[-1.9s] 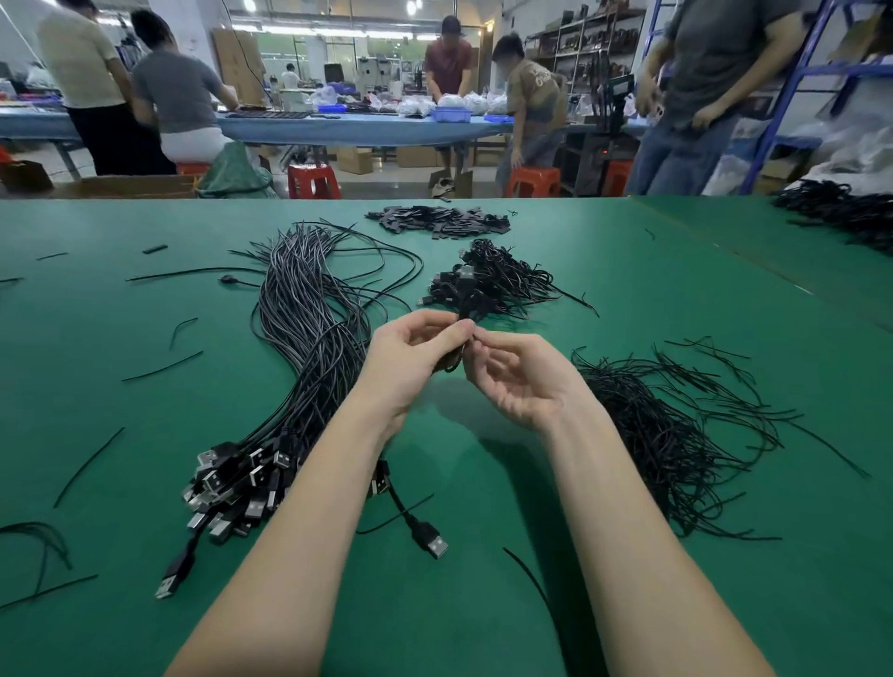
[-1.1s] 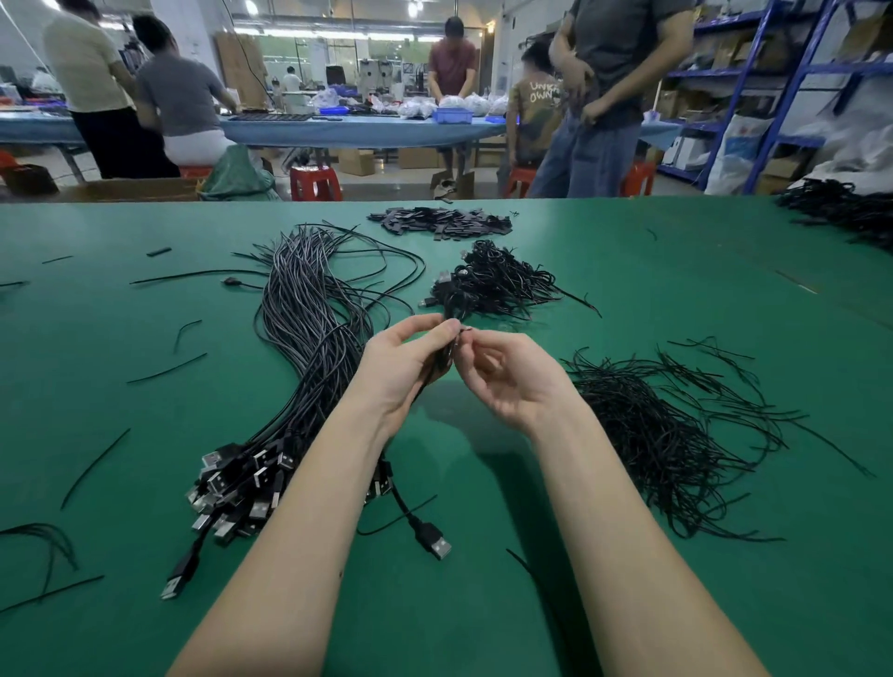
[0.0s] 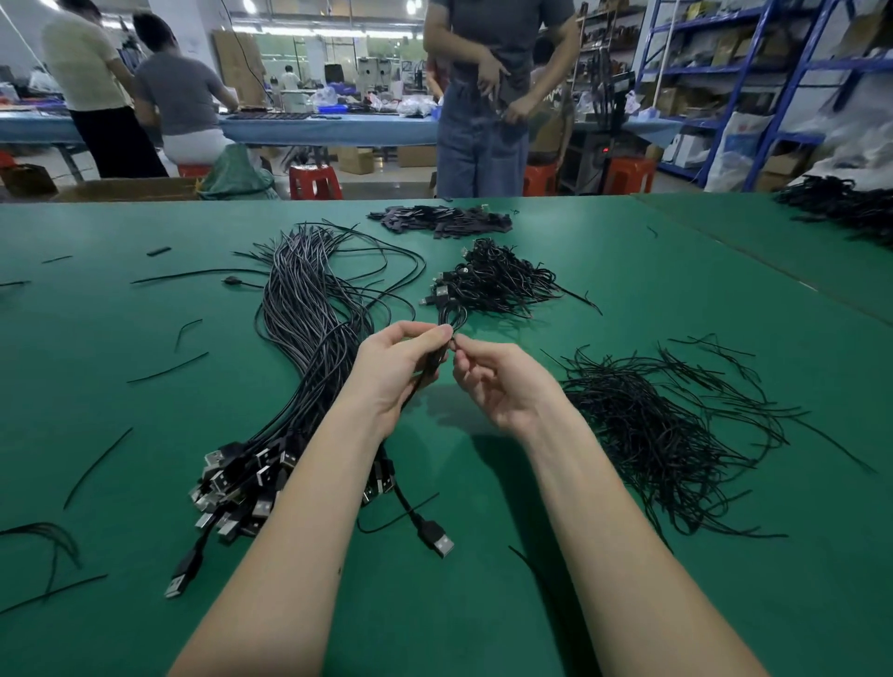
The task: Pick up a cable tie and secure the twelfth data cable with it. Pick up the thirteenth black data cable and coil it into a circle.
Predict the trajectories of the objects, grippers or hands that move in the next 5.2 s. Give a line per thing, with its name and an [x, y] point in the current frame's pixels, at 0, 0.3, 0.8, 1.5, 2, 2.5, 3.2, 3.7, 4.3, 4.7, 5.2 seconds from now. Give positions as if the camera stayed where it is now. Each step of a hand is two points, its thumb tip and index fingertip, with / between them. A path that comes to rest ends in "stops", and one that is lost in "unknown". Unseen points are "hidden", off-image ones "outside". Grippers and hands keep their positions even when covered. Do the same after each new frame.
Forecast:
black USB data cable: [440, 346] [432, 356] [430, 357] [437, 341] [424, 346] [449, 329] [485, 266] hidden hidden hidden hidden
black USB data cable: hidden hidden hidden hidden hidden hidden hidden hidden hidden [379, 419] [464, 345]
left hand: [449, 333]/[441, 334] [446, 339]/[444, 349] [444, 344]/[442, 352] [442, 336]/[437, 338] [433, 331]/[430, 337] [453, 328]/[436, 330] [483, 259]/[476, 260] [471, 283]/[469, 286] [412, 325]/[431, 350] [413, 325]/[432, 355] [473, 336]/[479, 373]
right hand: [450, 340]/[450, 348] [452, 356]/[449, 347] [456, 351]/[449, 343] [449, 349]/[449, 348] [448, 349]/[447, 336] [456, 342]/[456, 347] [497, 349]/[483, 360] [486, 351]/[473, 364] [381, 421]/[403, 432] [391, 422]/[411, 428] [486, 301]/[481, 326]

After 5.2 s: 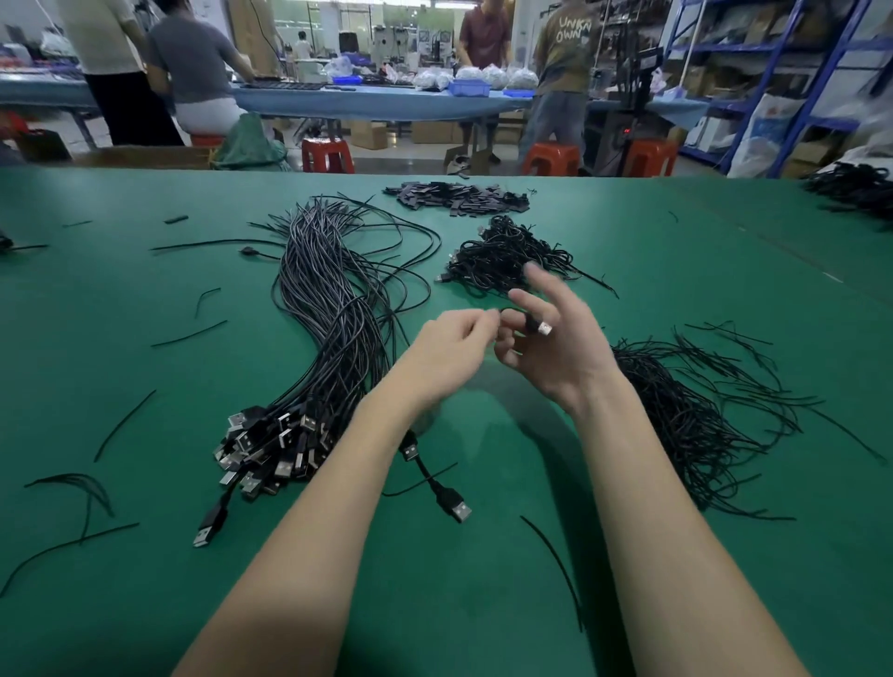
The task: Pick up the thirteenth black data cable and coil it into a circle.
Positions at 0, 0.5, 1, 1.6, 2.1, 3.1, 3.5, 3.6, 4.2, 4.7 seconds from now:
black USB data cable: [481, 321] [460, 347] [473, 338] [437, 335] [434, 309] [451, 324] [455, 320] [454, 319] [487, 313] [476, 310]
left hand: [491, 313]/[495, 349] [397, 264]/[400, 295] [487, 303]/[513, 359] [459, 286]/[505, 323] [419, 267]/[471, 274] [434, 292]/[477, 300] [444, 291]/[472, 307] [434, 286]/[460, 301] [468, 284]/[476, 317] [470, 300]/[488, 308]
right hand: [506, 278]/[499, 303] [446, 332]/[453, 384] [513, 304]/[516, 297] [506, 334]/[492, 333] [454, 342]/[439, 370] [470, 346]/[451, 350] [472, 344]/[455, 344] [496, 331]/[481, 325] [490, 287]/[482, 288] [471, 290]/[467, 287]

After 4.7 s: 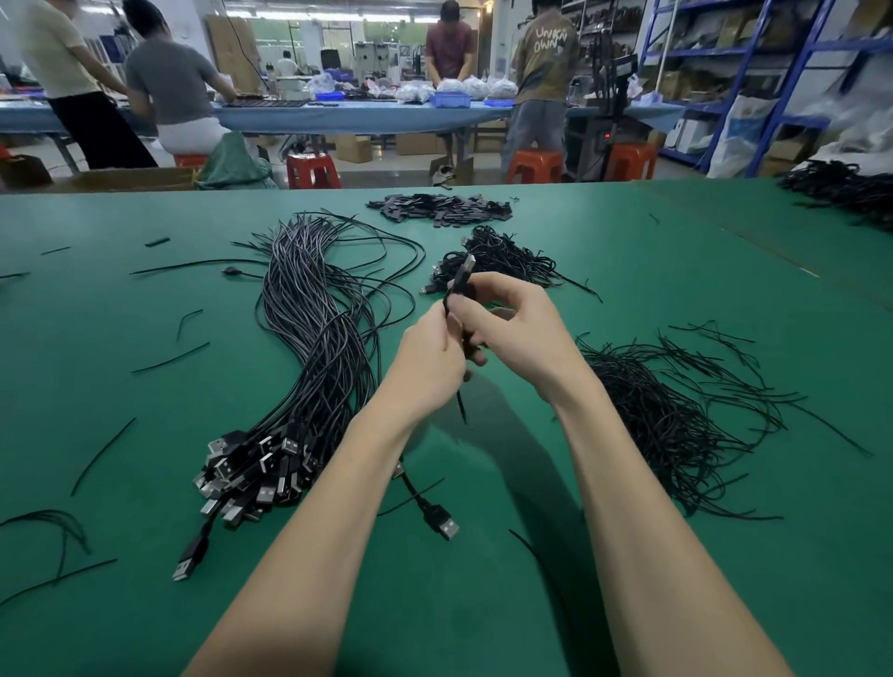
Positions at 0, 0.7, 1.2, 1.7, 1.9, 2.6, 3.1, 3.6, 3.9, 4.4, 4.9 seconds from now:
black USB data cable: [459, 321] [480, 341] [488, 344] [485, 347] [484, 346] [456, 332] [448, 333] [460, 339] [488, 397] [451, 347] [440, 328]
black twist tie: hidden hidden [549, 347] [549, 325] [547, 319] [469, 295] [443, 320] [480, 336] [491, 364] [453, 323] [452, 313]
left hand: [453, 311]/[472, 319] [462, 339]/[464, 348] [470, 339]/[472, 351] [467, 343]/[469, 354] [465, 344]/[466, 352] [444, 339]/[443, 338] [431, 308]/[434, 329] [467, 319]/[467, 331] [494, 390]/[482, 396] [464, 345]/[458, 329] [448, 324]/[451, 307]
right hand: [453, 301]/[449, 299] [541, 344]/[531, 351] [553, 366]/[544, 365] [562, 323]/[558, 315] [560, 327]/[549, 320] [479, 300]/[482, 292] [455, 326]/[453, 323] [480, 345]/[492, 325] [495, 385]/[501, 356] [469, 325]/[483, 317] [455, 308]/[455, 306]

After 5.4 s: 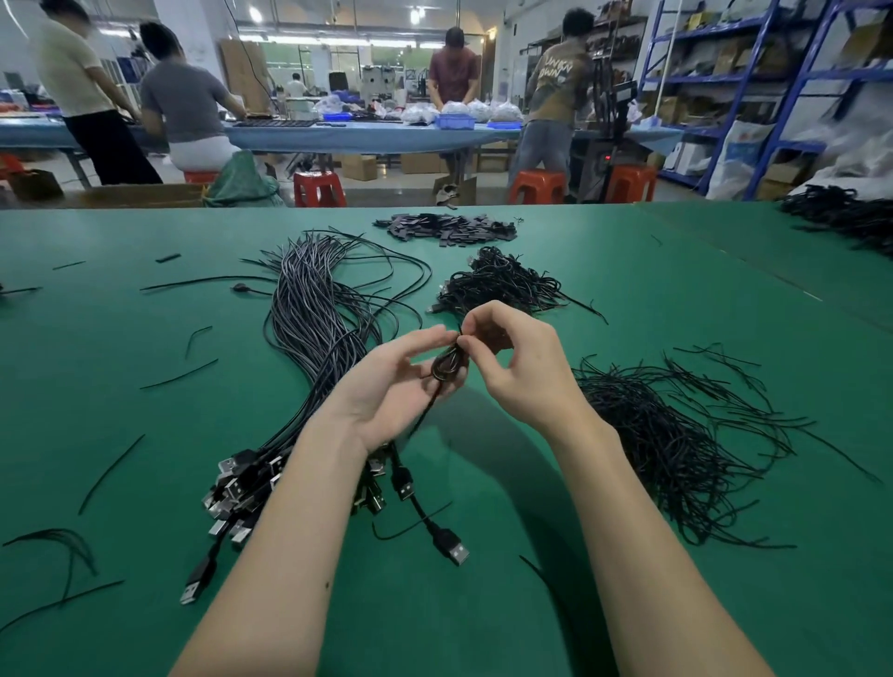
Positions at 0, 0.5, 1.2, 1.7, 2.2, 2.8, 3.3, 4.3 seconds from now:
black USB data cable: [448, 363] [450, 335] [443, 350] [423, 348] [434, 350] [423, 354] stops
black twist tie: [458, 339] [466, 332] [454, 343] [440, 343] [446, 349] [436, 349] [436, 342] [429, 351]
left hand: [455, 338]/[465, 336] [462, 341]/[443, 312] [453, 340]/[433, 324] [436, 337]/[415, 327] [444, 346]/[425, 335] [433, 348]/[415, 338] [430, 343]/[411, 334] [424, 348]/[406, 341]
right hand: [464, 337]/[465, 335] [463, 337]/[465, 338] [457, 343]/[464, 327] [452, 355]/[449, 336] [449, 344]/[446, 358] [434, 357]/[440, 359] [432, 357]/[436, 359] [436, 360]/[434, 353]

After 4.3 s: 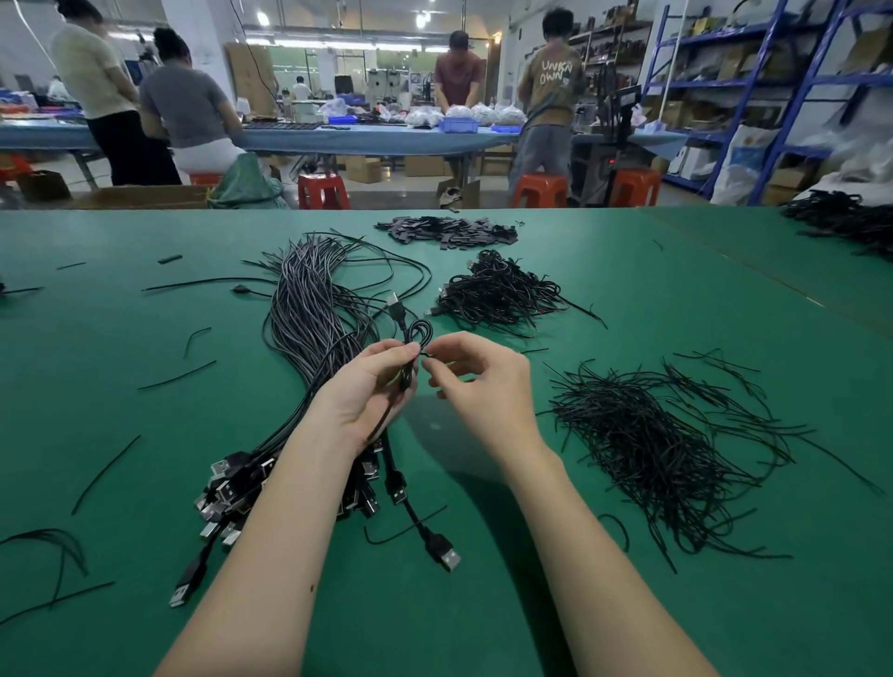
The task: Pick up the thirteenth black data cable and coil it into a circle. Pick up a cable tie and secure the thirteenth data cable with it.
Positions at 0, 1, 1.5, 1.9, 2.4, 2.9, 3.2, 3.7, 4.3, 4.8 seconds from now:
black USB data cable: [412, 355] [488, 259] hidden hidden hidden hidden hidden hidden hidden hidden
black USB data cable: hidden hidden hidden hidden [413, 423] [469, 380] [447, 368] [455, 375] [419, 348] [447, 362]
left hand: [419, 351]/[401, 344] [495, 233]/[466, 249] [465, 302]/[468, 311] [434, 348]/[449, 363] [435, 345]/[448, 380] [472, 326]/[463, 369] [405, 290]/[400, 320] [481, 342]/[507, 394] [413, 287]/[449, 299] [451, 333]/[468, 371]
right hand: [431, 364]/[429, 356] [476, 347]/[466, 372] [469, 357]/[458, 380] [417, 435]/[431, 439] [417, 444]/[413, 455] [498, 318]/[446, 355] [461, 324]/[443, 416] [501, 326]/[497, 324] [447, 411]/[452, 424] [471, 327]/[485, 331]

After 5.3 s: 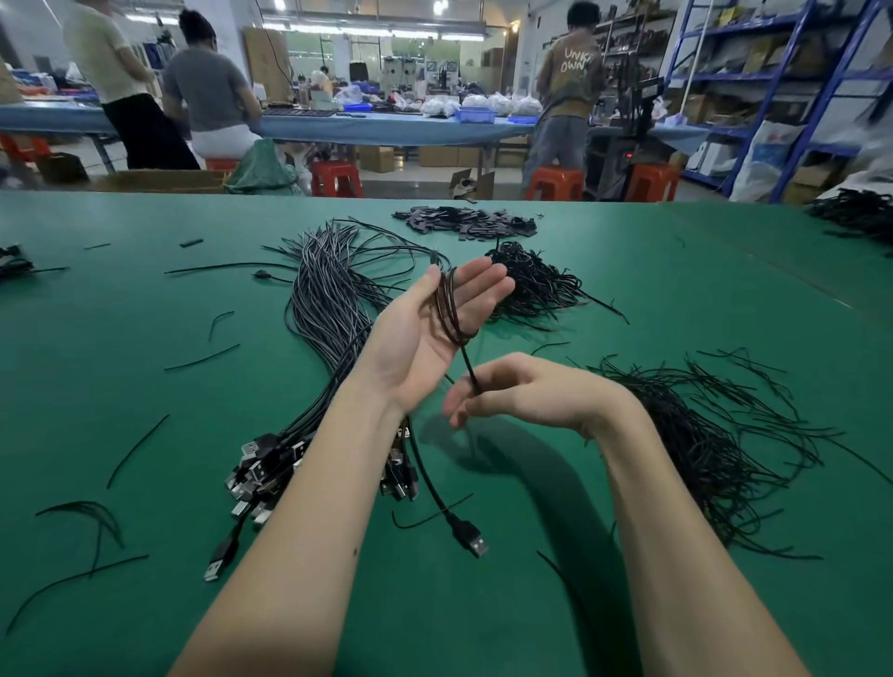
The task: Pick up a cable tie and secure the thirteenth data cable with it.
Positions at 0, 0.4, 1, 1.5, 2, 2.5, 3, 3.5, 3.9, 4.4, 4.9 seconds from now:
black USB data cable: [449, 310] [460, 354] [451, 315] [461, 334] [483, 329] [488, 331] [513, 337] [481, 337] [484, 337] [474, 337] [480, 351]
black twist tie: [548, 345] [548, 345] [548, 345] [548, 345] [548, 345] [548, 345] [548, 345] [548, 345] [549, 346] [502, 305] [475, 323]
left hand: [439, 270]/[498, 274] [487, 318]/[514, 371] [430, 275]/[481, 288] [456, 281]/[465, 311] [461, 285]/[472, 324] [481, 320]/[487, 333] [503, 323]/[502, 334] [469, 334]/[464, 332] [473, 335]/[468, 333] [464, 331]/[464, 333] [466, 329]/[468, 337]
right hand: [464, 409]/[446, 416] [501, 333]/[492, 334] [462, 354]/[466, 386] [458, 378]/[454, 397] [499, 318]/[497, 323] [492, 316]/[483, 310] [509, 311]/[509, 322] [565, 363]/[548, 340] [563, 352]/[549, 342] [501, 312]/[496, 308] [488, 338]/[474, 330]

